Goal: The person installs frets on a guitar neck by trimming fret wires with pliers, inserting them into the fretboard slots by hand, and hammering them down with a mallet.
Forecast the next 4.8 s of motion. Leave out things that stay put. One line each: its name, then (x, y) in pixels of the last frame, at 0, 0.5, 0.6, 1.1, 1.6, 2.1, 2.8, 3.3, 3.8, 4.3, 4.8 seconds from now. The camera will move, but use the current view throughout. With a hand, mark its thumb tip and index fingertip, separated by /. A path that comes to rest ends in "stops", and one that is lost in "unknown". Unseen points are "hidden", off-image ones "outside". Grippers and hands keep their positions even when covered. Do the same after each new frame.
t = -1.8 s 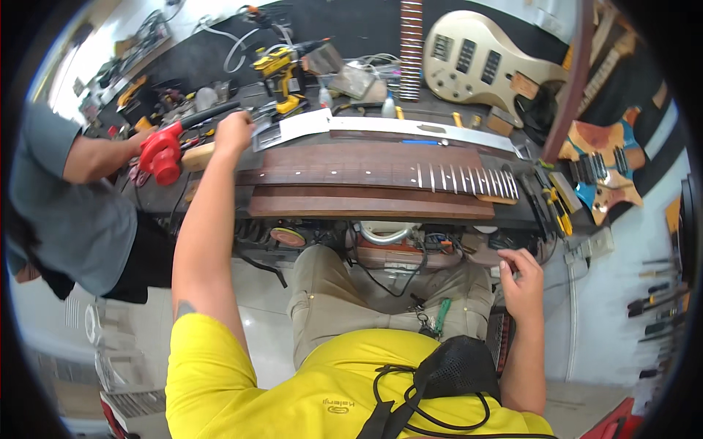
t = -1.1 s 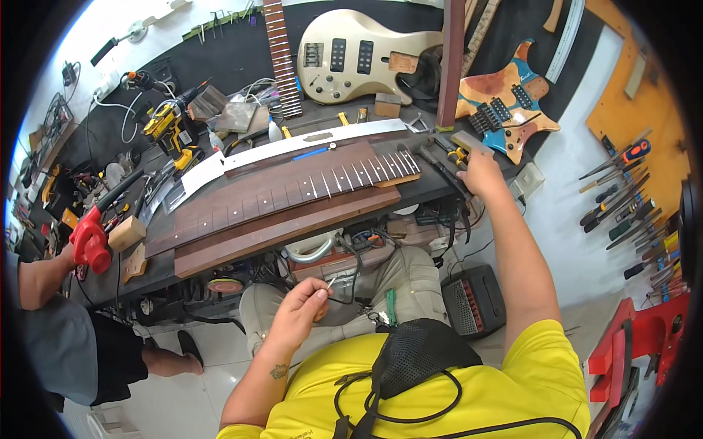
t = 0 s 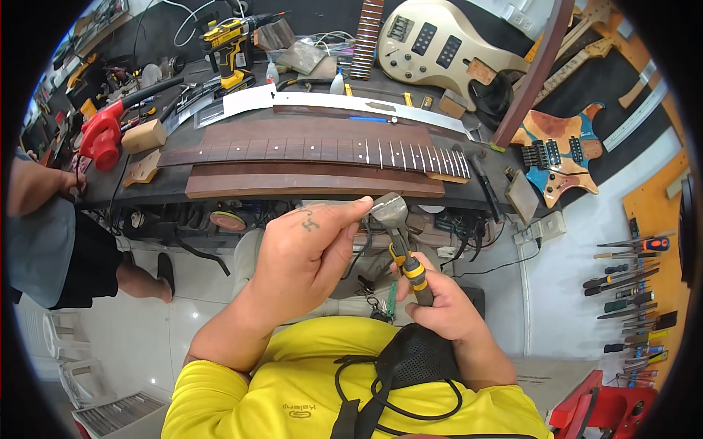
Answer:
short silver fret wire: (369, 209) (365, 211) (363, 211) (355, 207) (339, 229) (342, 226) (326, 287) (345, 191) (350, 209) (333, 227) (331, 234)
yellow-handled pliers: (403, 250) (396, 251) (395, 251) (392, 247) (382, 253) (381, 251) (371, 270) (387, 235) (385, 246) (375, 249) (372, 255)
left hand: (348, 221)/(371, 195) (337, 227)/(364, 203) (336, 227)/(363, 204) (326, 229)/(347, 206) (308, 251)/(394, 222) (313, 243)/(397, 210) (345, 254)/(352, 243) (331, 208)/(337, 184) (328, 222)/(346, 201) (314, 204)/(363, 195) (301, 238)/(377, 224)
right hand: (411, 309)/(395, 285) (407, 307)/(388, 289) (406, 307)/(388, 290) (410, 298)/(395, 270) (398, 306)/(372, 271) (397, 309)/(368, 274) (396, 325)/(358, 290) (392, 299)/(376, 261) (400, 308)/(377, 270) (398, 306)/(378, 283) (389, 314)/(386, 300)

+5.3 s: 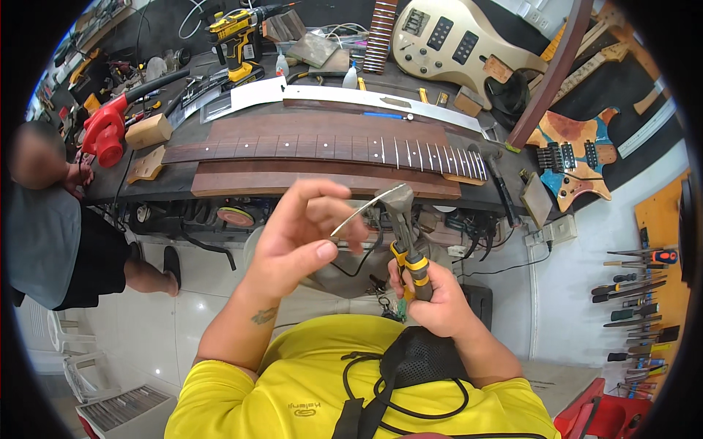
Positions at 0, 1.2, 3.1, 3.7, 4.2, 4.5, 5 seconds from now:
short silver fret wire: (365, 206) (363, 219) (374, 218) (387, 227) (384, 189) (375, 151) (374, 151)
yellow-handled pliers: (409, 246) (398, 263) (514, 172) (519, 181) stops
left hand: (325, 235)/(351, 192) (336, 244)/(400, 230) (336, 244)/(348, 251) (381, 228)/(390, 231) (365, 218)/(381, 217) (370, 233)/(383, 234) (367, 236)/(384, 236)
right hand: (408, 305)/(399, 283) (403, 317)/(389, 292) (501, 206)/(509, 190) (423, 241)/(424, 190) (388, 216)/(389, 158) (379, 175)/(382, 132) (377, 174)/(380, 133)

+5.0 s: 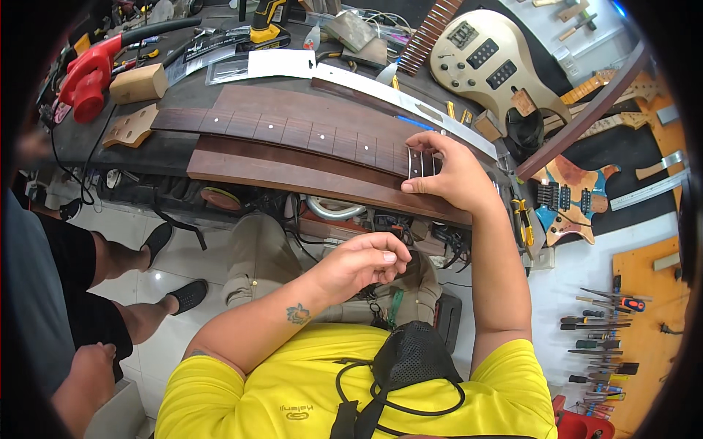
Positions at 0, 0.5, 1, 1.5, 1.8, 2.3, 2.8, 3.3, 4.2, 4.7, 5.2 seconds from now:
short silver fret wire: (410, 164) (410, 164) (411, 158) (407, 159) (405, 158) (422, 165) (427, 179) (413, 165) (405, 170) stops
left hand: (389, 253)/(404, 254) (394, 255)/(403, 250) (383, 174)/(406, 158) (374, 170)/(405, 161) (374, 170)/(403, 158) (424, 166)/(427, 165) (421, 168)/(430, 172) (414, 239)/(421, 230) (477, 327)/(470, 322) (490, 318)/(469, 313) (471, 350)/(457, 345)
right hand: (405, 187)/(412, 143) (405, 187)/(411, 143) (404, 189)/(410, 145) (489, 181)/(501, 162) (404, 185)/(413, 141) (430, 193)/(427, 140) (433, 204)/(430, 148) (414, 187)/(416, 145) (404, 195)/(408, 150) stops

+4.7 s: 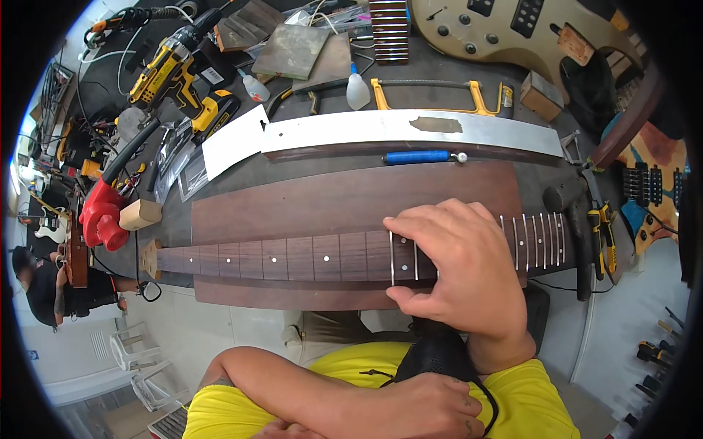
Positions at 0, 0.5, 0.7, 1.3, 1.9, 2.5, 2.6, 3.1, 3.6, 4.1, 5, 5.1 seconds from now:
short silver fret wire: (392, 258) (390, 259) (404, 256) (397, 256) (375, 249) (381, 251) (382, 246) (376, 243) (366, 237) hidden hidden hidden
right hand: (407, 286)/(397, 223) (406, 284)/(395, 224) (414, 282)/(407, 222) (411, 283)/(401, 222) (380, 273)/(385, 222) (388, 272)/(388, 219) (380, 269)/(382, 218) (377, 267)/(384, 218) (373, 261)/(376, 212) (343, 263)/(358, 219) (343, 264)/(353, 225) (361, 259)/(363, 225)

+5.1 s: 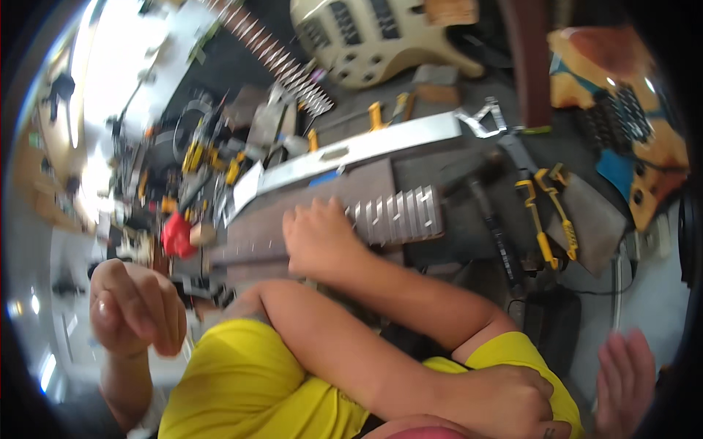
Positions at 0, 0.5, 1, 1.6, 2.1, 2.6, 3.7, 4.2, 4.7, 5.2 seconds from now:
short silver fret wire: hidden (318, 228) (347, 221) (352, 218) (351, 215) (340, 223) (367, 217) stops
black mallet: (492, 223) (492, 223) (492, 223) (492, 223) (492, 223) (518, 206) (304, 231) (300, 233) (296, 224) (354, 242)
left hand: (126, 299)/(157, 317) (312, 370)/(315, 359) (306, 260)/(306, 241) (307, 256)/(314, 239) (313, 249)/(317, 233) (311, 245)/(312, 232) (308, 252)/(314, 233) (302, 258)/(310, 241) (307, 255)/(319, 238) (338, 250)/(355, 232)
right hand: (301, 248)/(300, 227) (316, 247)/(314, 210) (324, 246)/(315, 209) (321, 248)/(316, 212) (326, 244)/(316, 205) (532, 227)/(543, 205) (335, 265)/(327, 202) (332, 264)/(321, 202) (330, 263)/(327, 191) (384, 291)/(402, 210)

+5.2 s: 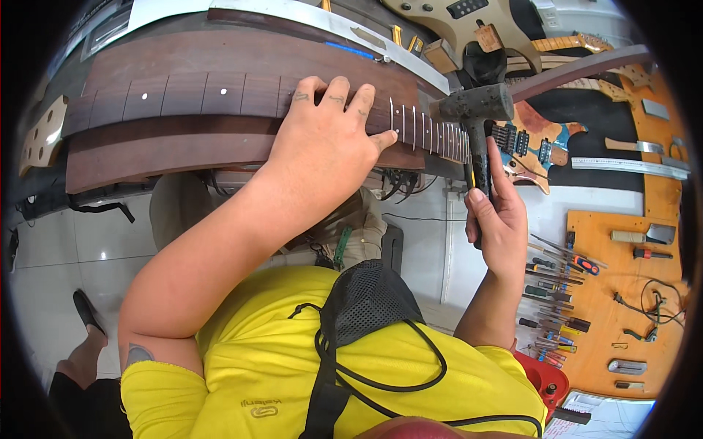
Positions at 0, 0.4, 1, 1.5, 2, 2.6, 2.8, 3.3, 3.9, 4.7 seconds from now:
black mallet: (479, 149) (455, 138) (454, 134) (467, 137) (439, 149) (450, 158) (440, 163) (456, 163) (440, 149) (443, 138)
left hand: (356, 140)/(387, 128) (352, 137)/(388, 127) (357, 142)/(388, 129) (356, 142)/(386, 130) (348, 140)/(375, 115) (365, 128)/(385, 96) (365, 129)/(386, 97) (365, 130)/(386, 96) (341, 131)/(382, 119) (349, 128)/(388, 124)
right hand: (470, 189)/(487, 141) (447, 177)/(457, 127) (443, 178)/(454, 126) (452, 183)/(465, 131) (436, 192)/(448, 139) (443, 200)/(459, 147) (442, 203)/(456, 150) (445, 205)/(462, 154) (445, 195)/(456, 142) (441, 186)/(449, 130)

